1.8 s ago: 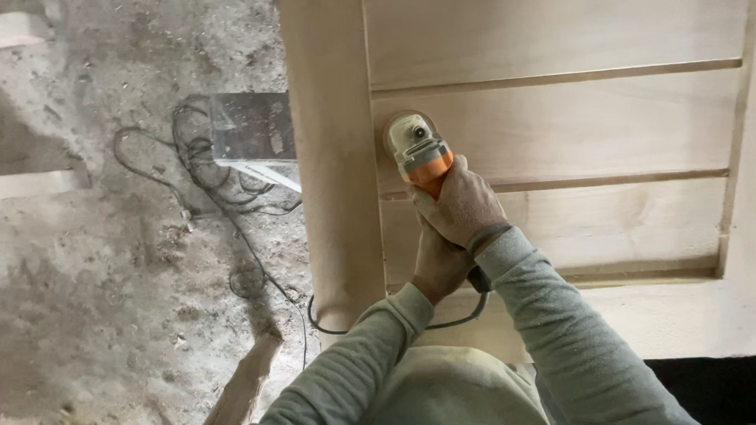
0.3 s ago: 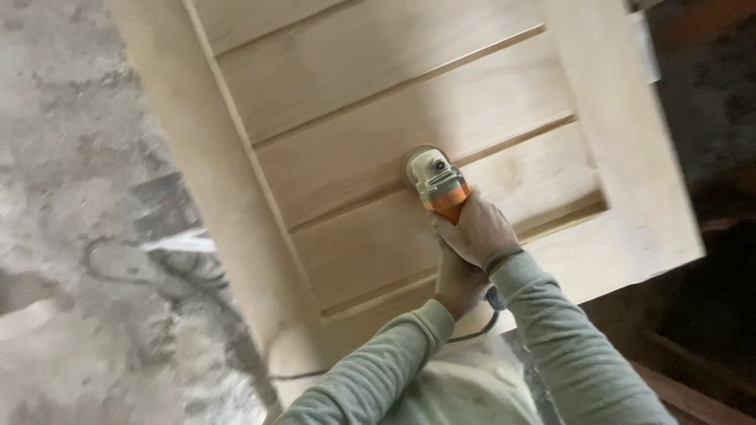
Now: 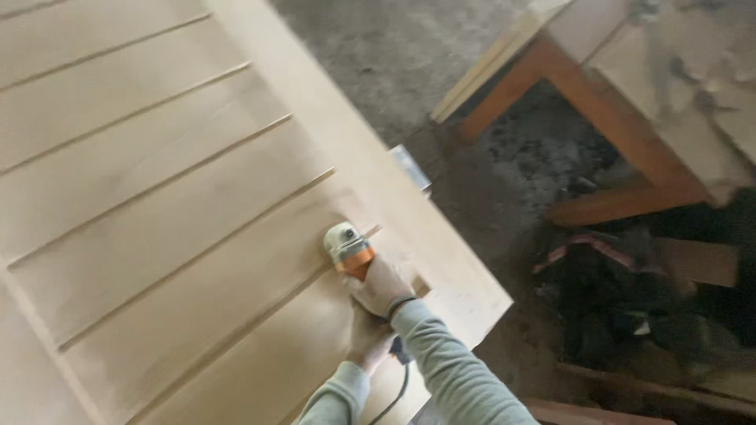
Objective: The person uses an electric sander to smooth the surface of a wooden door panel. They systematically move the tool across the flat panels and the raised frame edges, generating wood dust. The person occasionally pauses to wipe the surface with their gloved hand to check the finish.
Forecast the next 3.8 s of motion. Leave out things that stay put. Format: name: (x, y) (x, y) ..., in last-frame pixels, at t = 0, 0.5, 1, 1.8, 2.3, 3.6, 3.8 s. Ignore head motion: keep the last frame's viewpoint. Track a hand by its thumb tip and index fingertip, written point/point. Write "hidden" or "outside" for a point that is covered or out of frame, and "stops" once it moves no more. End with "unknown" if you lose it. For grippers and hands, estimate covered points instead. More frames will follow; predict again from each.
orange and black electric sander: (357, 262) (376, 279) (313, 358) (310, 357) (190, 383) (259, 422) outside
left hand: (416, 314)/(382, 277) (428, 337)/(399, 295) (375, 404)/(354, 380) outside/(307, 375) outside/(200, 400) outside outside
right hand: (347, 281)/(362, 266) (363, 295)/(366, 262) (300, 384)/(307, 346) (296, 374)/(320, 347) (173, 408)/(214, 372) outside/(263, 404) outside

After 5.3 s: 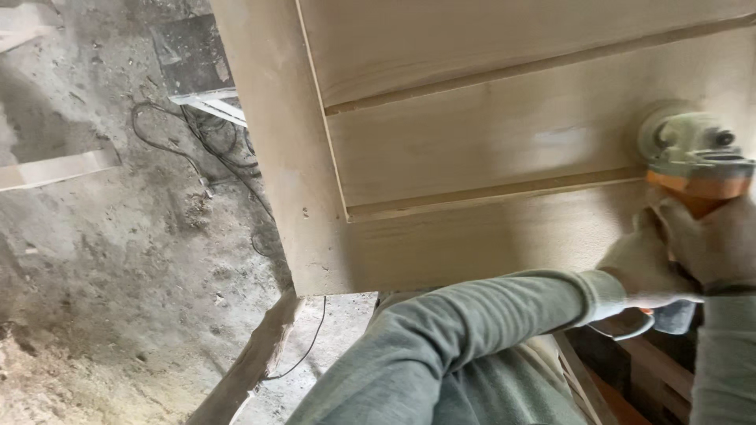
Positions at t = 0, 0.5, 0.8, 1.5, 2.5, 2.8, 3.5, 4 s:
orange and black electric sander: (697, 195) (495, 202) (437, 200) (543, 209) (658, 201) (630, 201) (549, 214) (462, 220)
left hand: (715, 296)/(653, 224) (530, 277)/(511, 239) (489, 265)/(476, 234) (601, 283)/(592, 266) (660, 302)/(627, 216) (632, 299)/(607, 226) (565, 300)/(545, 238) (489, 288)/(496, 273)
right hand: (657, 199)/(681, 198) (469, 213)/(508, 192) (412, 217)/(448, 188) (523, 228)/(551, 208) (631, 203)/(656, 202) (606, 206)/(625, 200) (527, 221)/(561, 216) (473, 239)/(495, 218)

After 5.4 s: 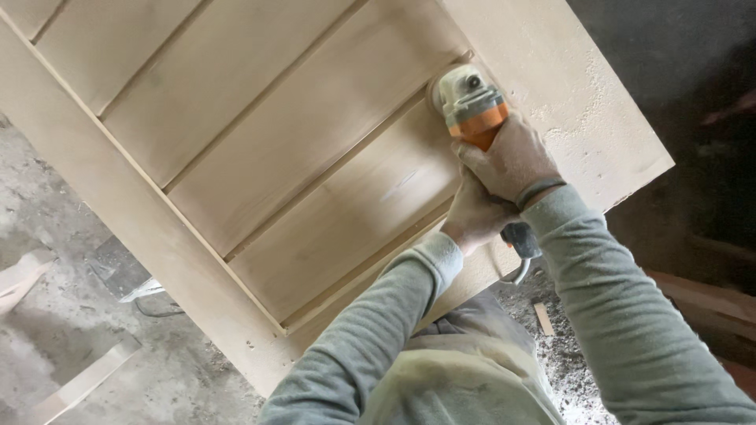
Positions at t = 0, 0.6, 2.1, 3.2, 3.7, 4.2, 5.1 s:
orange and black electric sander: (482, 129) (416, 197) (443, 195) (451, 203) (301, 262) (360, 234) (312, 232)
left hand: (537, 210)/(489, 158) (480, 255)/(462, 223) (499, 270)/(460, 213) (502, 276)/(469, 219) (355, 294)/(339, 269) (422, 267)/(412, 246) (375, 260)/(370, 243)
right hand: (460, 150)/(482, 136) (407, 220)/(433, 194) (421, 214)/(450, 191) (423, 222)/(451, 199) (291, 282)/(317, 253) (343, 259)/(368, 225) (306, 256)/(326, 218)

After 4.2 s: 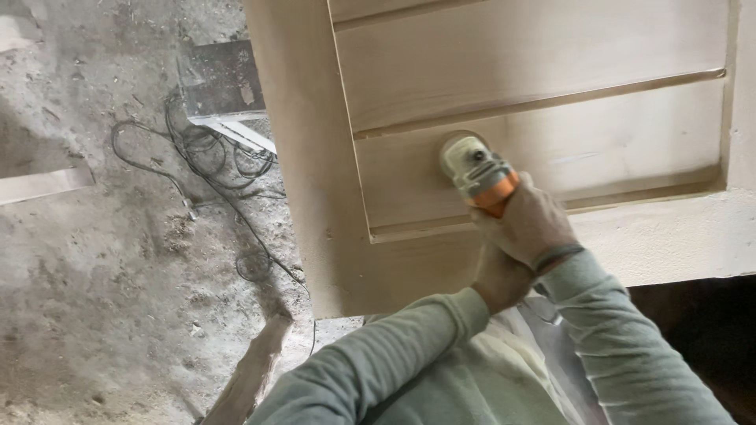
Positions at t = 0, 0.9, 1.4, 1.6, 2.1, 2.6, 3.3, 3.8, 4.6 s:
orange and black electric sander: (496, 196) (446, 171) (640, 176) (681, 184) (646, 202) (563, 221) (672, 210) (696, 207) (455, 200)
left hand: (550, 255)/(543, 230) (504, 228)/(498, 210) (682, 265)/(613, 206) (700, 282)/(649, 204) (663, 297)/(619, 221) (594, 304)/(586, 279) (695, 302)/(661, 233) (705, 305)/(671, 231) (503, 258)/(504, 239)
right hand: (474, 212)/(511, 191) (432, 192)/(466, 164) (606, 185)/(637, 181) (652, 185)/(670, 181) (620, 208)/(638, 203) (543, 231)/(573, 220) (648, 216)/(666, 208) (670, 204)/(690, 202) (448, 216)/(482, 198)

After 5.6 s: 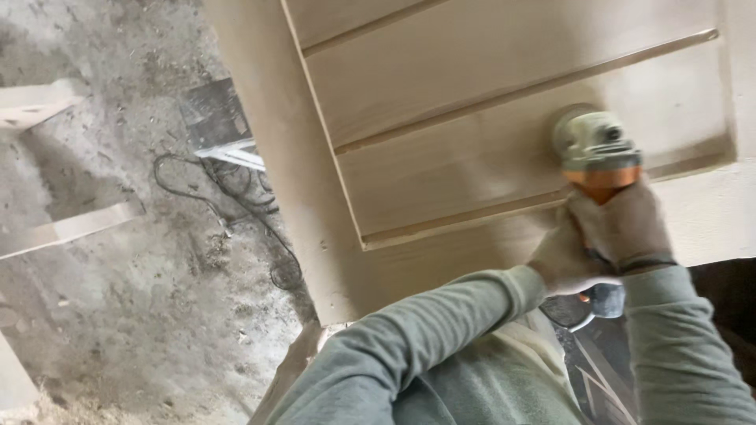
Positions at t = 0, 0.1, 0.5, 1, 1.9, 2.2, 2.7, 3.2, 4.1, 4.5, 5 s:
orange and black electric sander: (604, 187) (555, 194) (454, 211) (671, 259) outside outside outside outside (619, 97) (399, 201) (352, 219)
left hand: (633, 279)/(599, 200) (594, 282)/(570, 227) (469, 286)/(441, 232) (452, 259)/(429, 221) (379, 253)/(367, 234) (371, 249)/(367, 232) (369, 241)/(369, 230) (370, 221)/(369, 217) (334, 288)/(301, 315) (318, 299)/(292, 319) (316, 300)/(291, 318)
right hand: (576, 195)/(607, 190) (530, 208)/(568, 188) (432, 227)/(458, 198) (659, 259)/(664, 246) outside outside outside outside (613, 108)/(583, 97) (389, 217)/(387, 205) (345, 236)/(359, 221)

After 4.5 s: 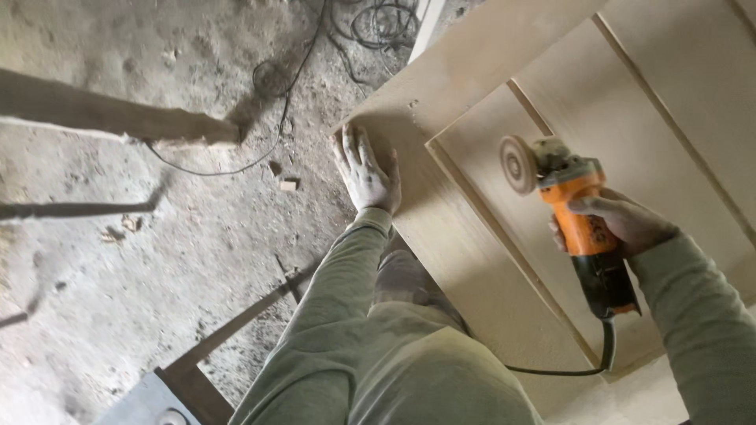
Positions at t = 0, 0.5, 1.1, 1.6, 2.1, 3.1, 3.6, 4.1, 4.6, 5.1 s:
orange and black electric sander: (580, 213) (531, 169) (521, 179) (530, 192) (617, 280) outside (689, 391) (619, 298) outside (597, 416)
left hand: (393, 149)/(358, 125) (392, 147)/(359, 123) (394, 149)/(362, 124) (401, 154)/(372, 130) (407, 149)/(378, 128) (419, 152)/(390, 129) (423, 149)/(391, 125) (415, 147)/(381, 123) (477, 208)/(498, 190) (476, 197)/(502, 182)
right hand: (570, 208)/(552, 198) (518, 168)/(512, 173) (510, 178)/(504, 184) (519, 192)/(512, 197) (605, 279)/(594, 277) outside (678, 393)/(660, 384) (614, 304)/(594, 300) outside (593, 390)/(603, 414)

